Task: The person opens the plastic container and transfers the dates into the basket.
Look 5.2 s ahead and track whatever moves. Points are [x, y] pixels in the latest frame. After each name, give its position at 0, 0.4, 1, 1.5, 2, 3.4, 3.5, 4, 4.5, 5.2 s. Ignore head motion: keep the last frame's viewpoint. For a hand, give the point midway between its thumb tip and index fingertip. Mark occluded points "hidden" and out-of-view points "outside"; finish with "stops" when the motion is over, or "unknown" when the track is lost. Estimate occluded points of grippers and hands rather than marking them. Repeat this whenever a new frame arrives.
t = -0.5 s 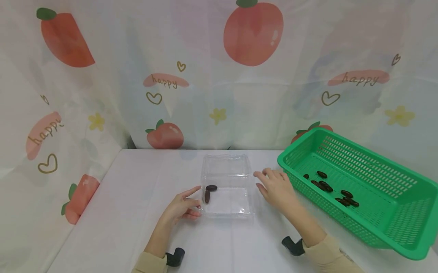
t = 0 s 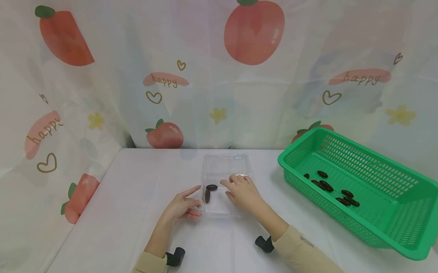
dark brown date: [207, 196] [207, 196] [208, 198] [209, 201] [214, 196] [292, 155] [297, 155] [306, 157] [304, 162] [300, 167]
right hand: [232, 188] [220, 192] [217, 196] [218, 199] [225, 194] [302, 156] [306, 156] [315, 158] stops

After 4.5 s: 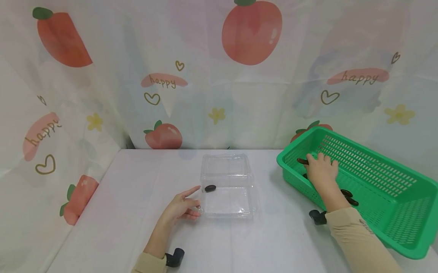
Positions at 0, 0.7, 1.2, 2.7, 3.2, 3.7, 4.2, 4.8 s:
right hand: [313, 162] [313, 159] [281, 156] [223, 191] [220, 194] [217, 194] [218, 193] [222, 193]

